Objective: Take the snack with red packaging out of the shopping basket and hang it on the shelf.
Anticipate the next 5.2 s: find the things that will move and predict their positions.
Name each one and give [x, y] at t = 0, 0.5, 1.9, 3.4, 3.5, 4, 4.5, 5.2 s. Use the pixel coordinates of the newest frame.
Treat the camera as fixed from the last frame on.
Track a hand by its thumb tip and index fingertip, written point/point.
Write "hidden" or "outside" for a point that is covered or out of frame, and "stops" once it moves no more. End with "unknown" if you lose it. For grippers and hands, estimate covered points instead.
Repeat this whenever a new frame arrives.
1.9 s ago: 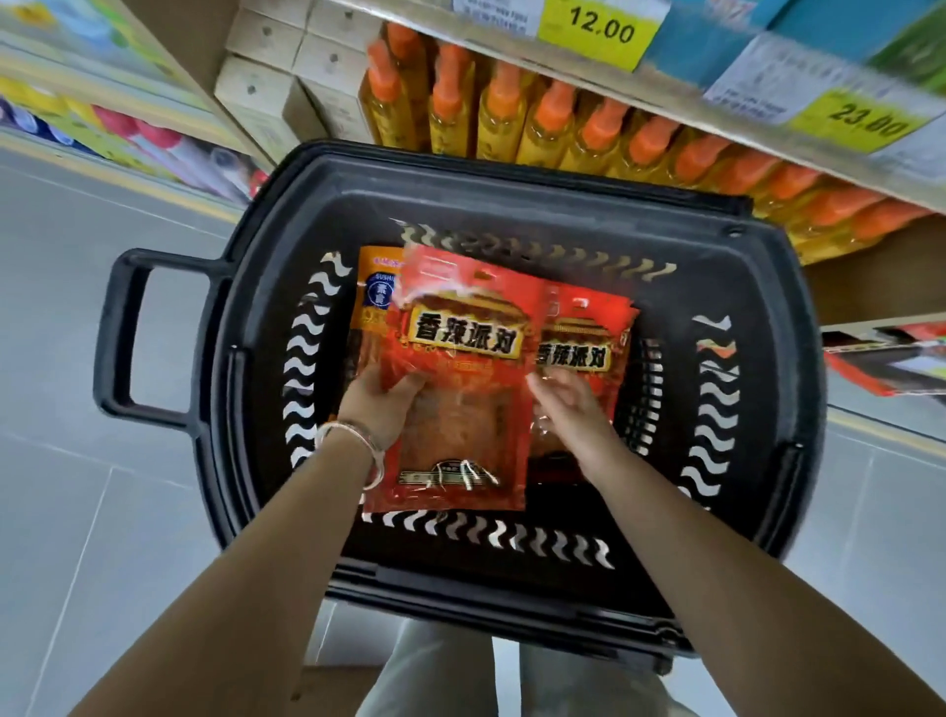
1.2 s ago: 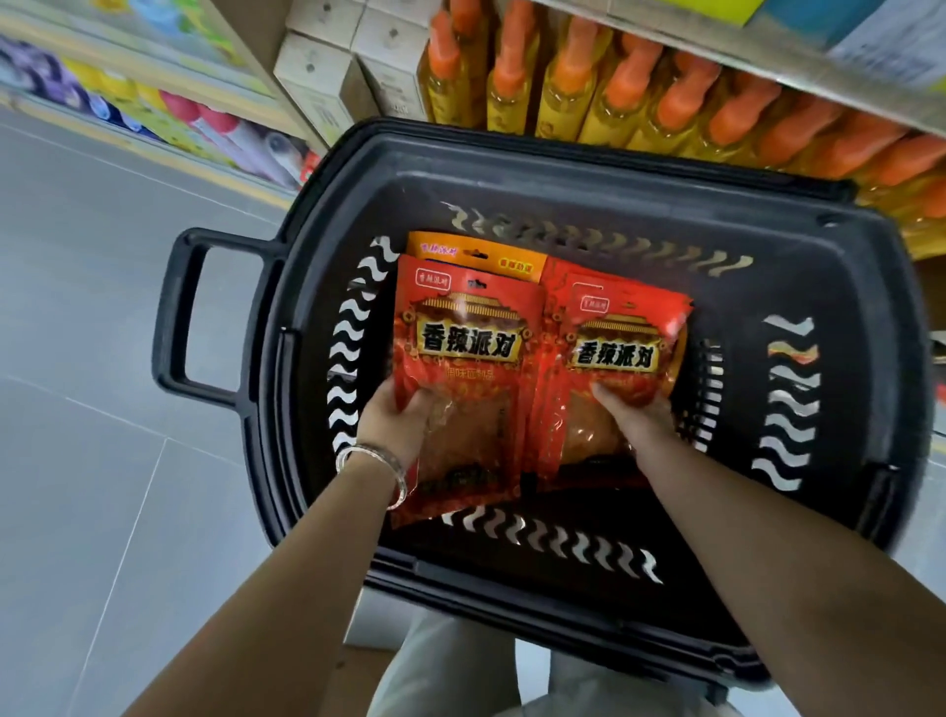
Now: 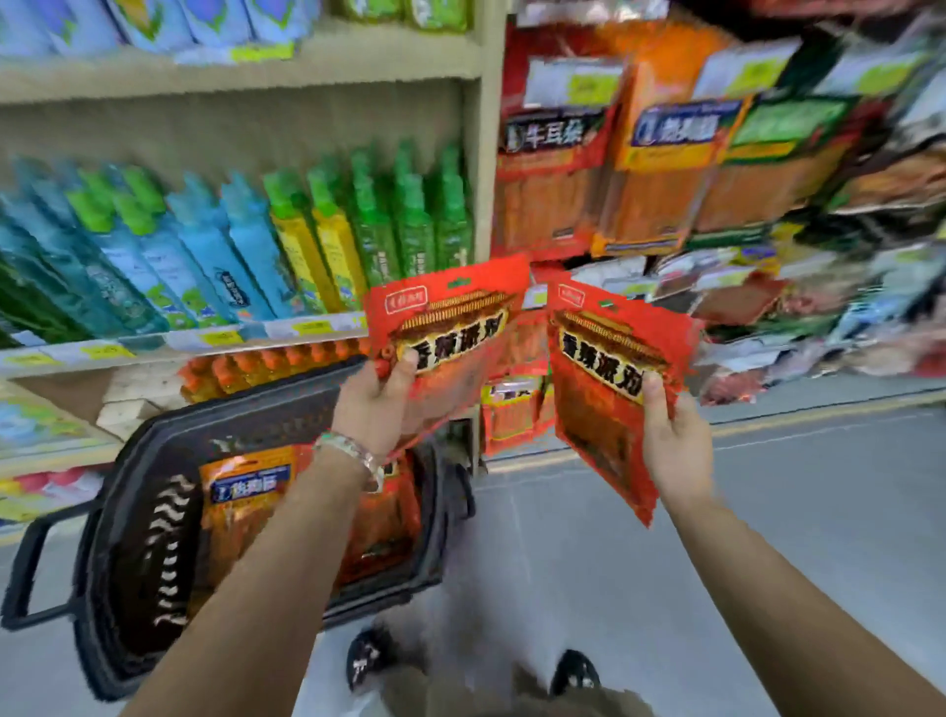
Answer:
red spicy snack packet: [446, 352] [703, 223] outside outside outside outside outside hidden
red spicy snack packet: [613, 387] [923, 255] outside hidden hidden hidden hidden hidden
left hand: [407, 350]/[412, 381] [681, 141]/[673, 174] outside outside outside outside [663, 310]/[667, 295] outside
right hand: [648, 376]/[626, 401] outside outside outside outside outside [719, 268]/[713, 260] [565, 572]/[567, 575]

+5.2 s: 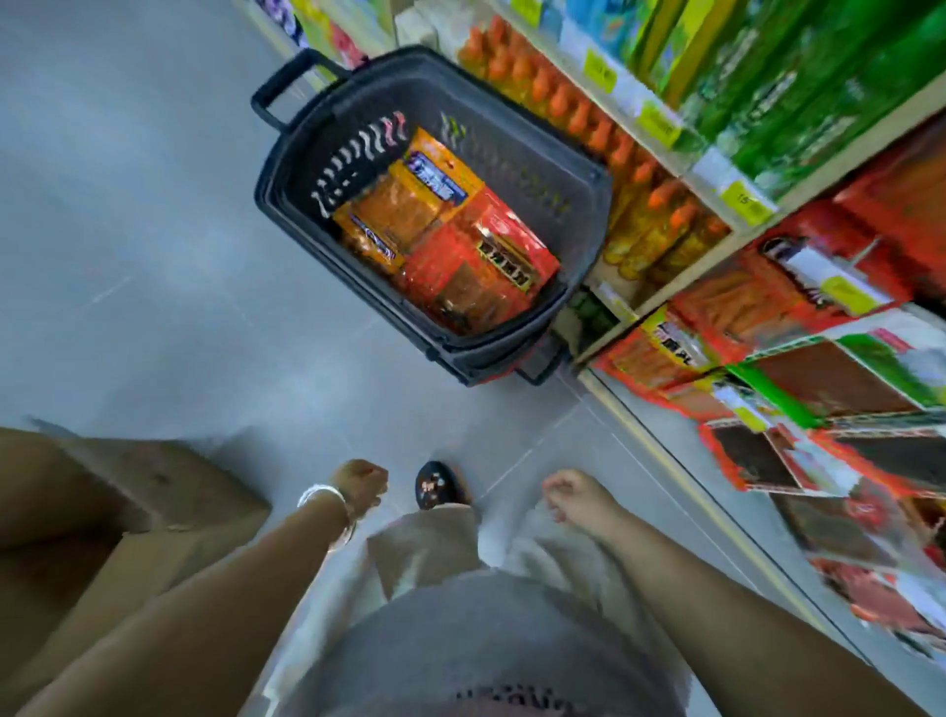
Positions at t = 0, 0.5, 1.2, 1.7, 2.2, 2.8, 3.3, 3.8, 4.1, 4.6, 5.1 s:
red spicy snack packet: [482, 272] [482, 272] [492, 290] [463, 234] [412, 220] [415, 207] [401, 134] [641, 213] outside hidden hidden
red spicy snack packet: hidden hidden hidden [521, 232] [488, 283] [500, 292] [523, 218] [786, 429] outside hidden hidden
left hand: [384, 475]/[389, 482] [381, 289]/[395, 285] [406, 238]/[412, 238] [419, 223]/[411, 230] [381, 222]/[378, 218] [392, 202]/[382, 212] [395, 124]/[397, 141] [612, 167]/[593, 215] outside unknown
right hand: [542, 490]/[542, 494] [479, 271]/[478, 267] [470, 286]/[504, 321] [483, 250]/[489, 252] [483, 285]/[509, 307] [510, 304]/[520, 319] [522, 230]/[512, 253] [828, 467]/[779, 449] outside unknown

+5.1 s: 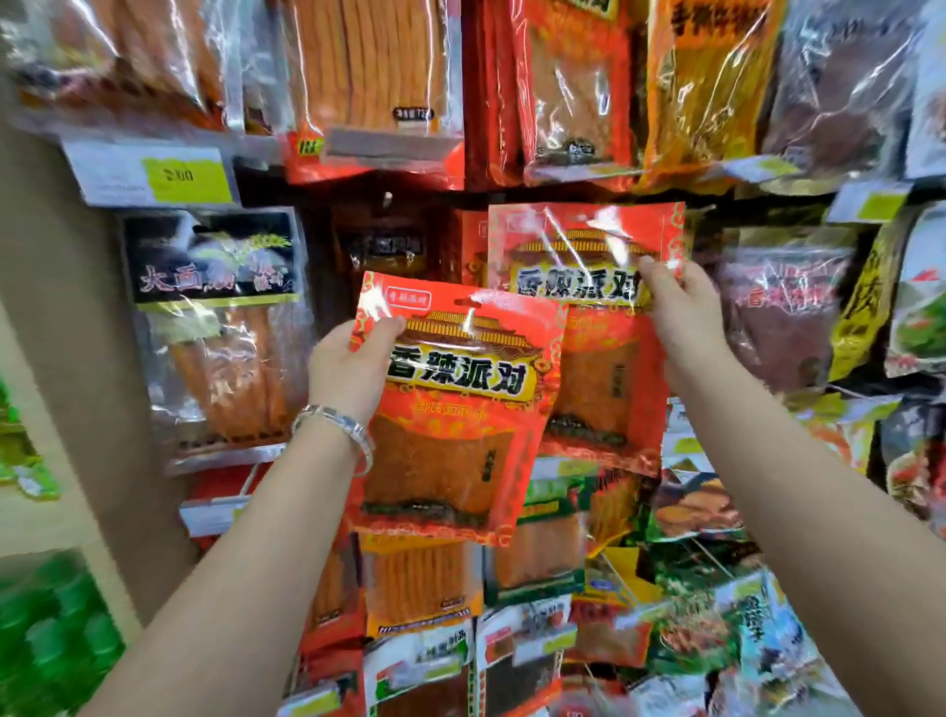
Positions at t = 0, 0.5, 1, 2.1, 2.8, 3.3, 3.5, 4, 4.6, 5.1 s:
red spicy snack packet: [448, 409] [499, 384] [562, 364] [579, 317] [527, 306] [534, 317] stops
red spicy snack packet: [588, 334] [579, 323] [561, 232] hidden hidden hidden hidden hidden hidden hidden
left hand: [403, 311]/[401, 334] [434, 297]/[442, 318] [512, 279]/[515, 292] [545, 273]/[541, 210] [484, 372]/[493, 298] [506, 378]/[505, 352] [487, 556]/[495, 533] outside unknown
right hand: [640, 256]/[635, 274] [609, 252]/[609, 265] [606, 268]/[604, 299] [610, 213]/[615, 233] [533, 376]/[543, 301] [555, 375]/[556, 360] [556, 552]/[555, 545] outside outside outside

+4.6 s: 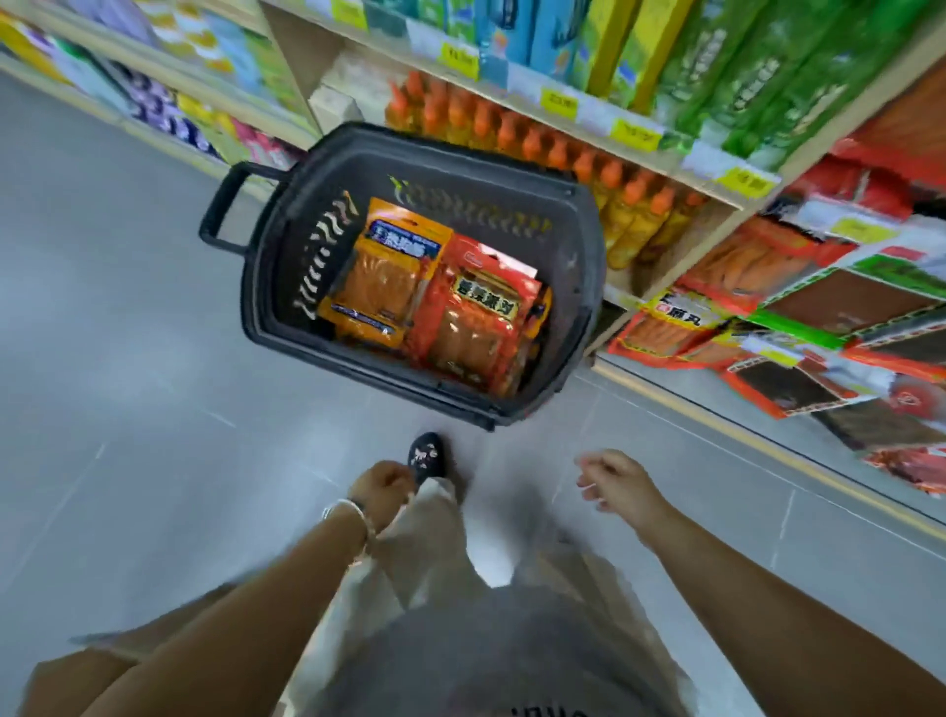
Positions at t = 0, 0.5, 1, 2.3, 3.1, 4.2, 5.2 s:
red spicy snack packet: [476, 316] [476, 316] [481, 325] [396, 318] [399, 243] outside hidden
red spicy snack packet: hidden hidden hidden [488, 320] [559, 278] hidden hidden
left hand: [406, 487]/[418, 483] [399, 302]/[405, 297] [408, 323]/[414, 322] [373, 301]/[368, 303] [390, 244]/[383, 245] unknown
right hand: [585, 463]/[577, 468] [477, 327]/[486, 333] [479, 351]/[511, 354] [480, 321]/[496, 339] [570, 294]/[576, 289] unknown

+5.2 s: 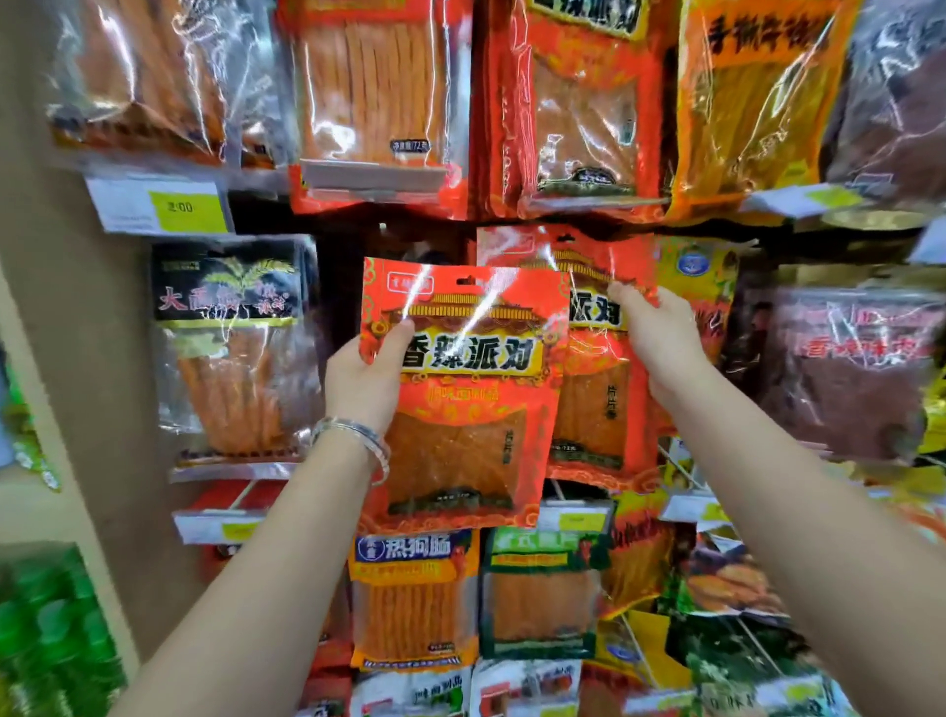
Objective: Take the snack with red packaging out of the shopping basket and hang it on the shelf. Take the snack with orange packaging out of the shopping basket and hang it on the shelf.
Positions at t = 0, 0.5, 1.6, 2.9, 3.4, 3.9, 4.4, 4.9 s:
red spicy snack packet: [461, 396] [490, 391] [556, 359] [525, 397] stops
left hand: [412, 317]/[414, 354] [444, 317]/[438, 341] [528, 344]/[502, 259] outside unknown
right hand: [609, 284]/[605, 304] [624, 299]/[637, 316] [621, 277]/[643, 277] outside unknown

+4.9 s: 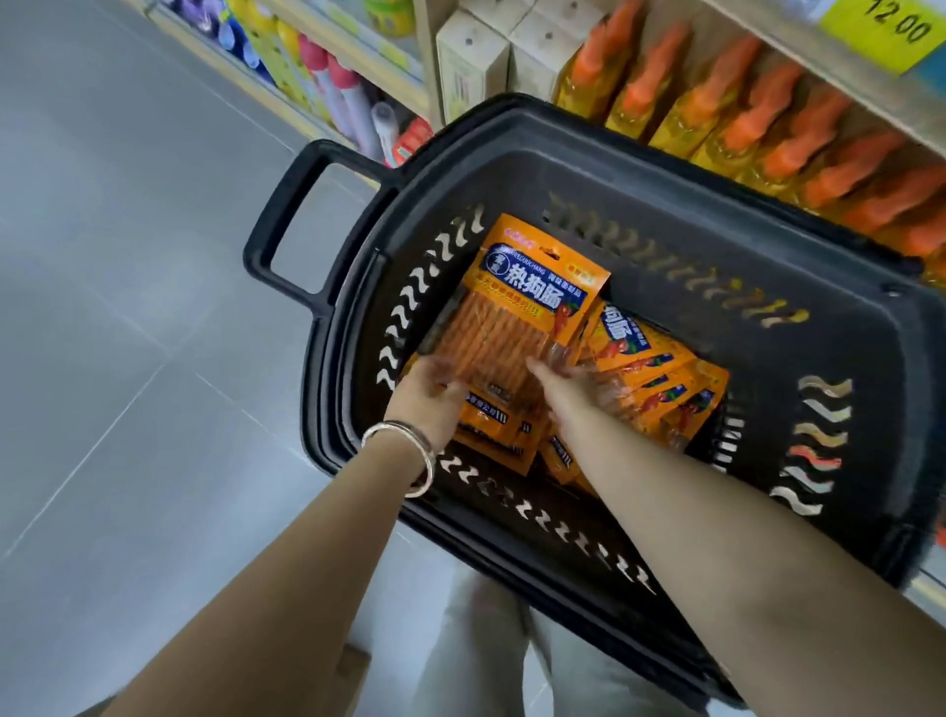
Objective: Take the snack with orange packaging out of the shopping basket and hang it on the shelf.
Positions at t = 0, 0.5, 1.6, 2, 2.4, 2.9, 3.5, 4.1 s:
orange hot dog snack packet: [510, 322] [567, 359] [441, 379] [453, 381] [584, 381] hidden hidden hidden
orange hot dog snack packet: hidden [488, 304] [562, 362] [602, 386] [881, 466] hidden hidden hidden
left hand: [455, 376]/[454, 358] [473, 372]/[458, 357] [428, 344]/[413, 346] [436, 347]/[422, 342] [581, 339]/[549, 327] unknown
right hand: [525, 354]/[544, 366] [588, 377]/[606, 372] [556, 387]/[581, 397] [577, 402]/[600, 405] [945, 456]/[895, 435] unknown

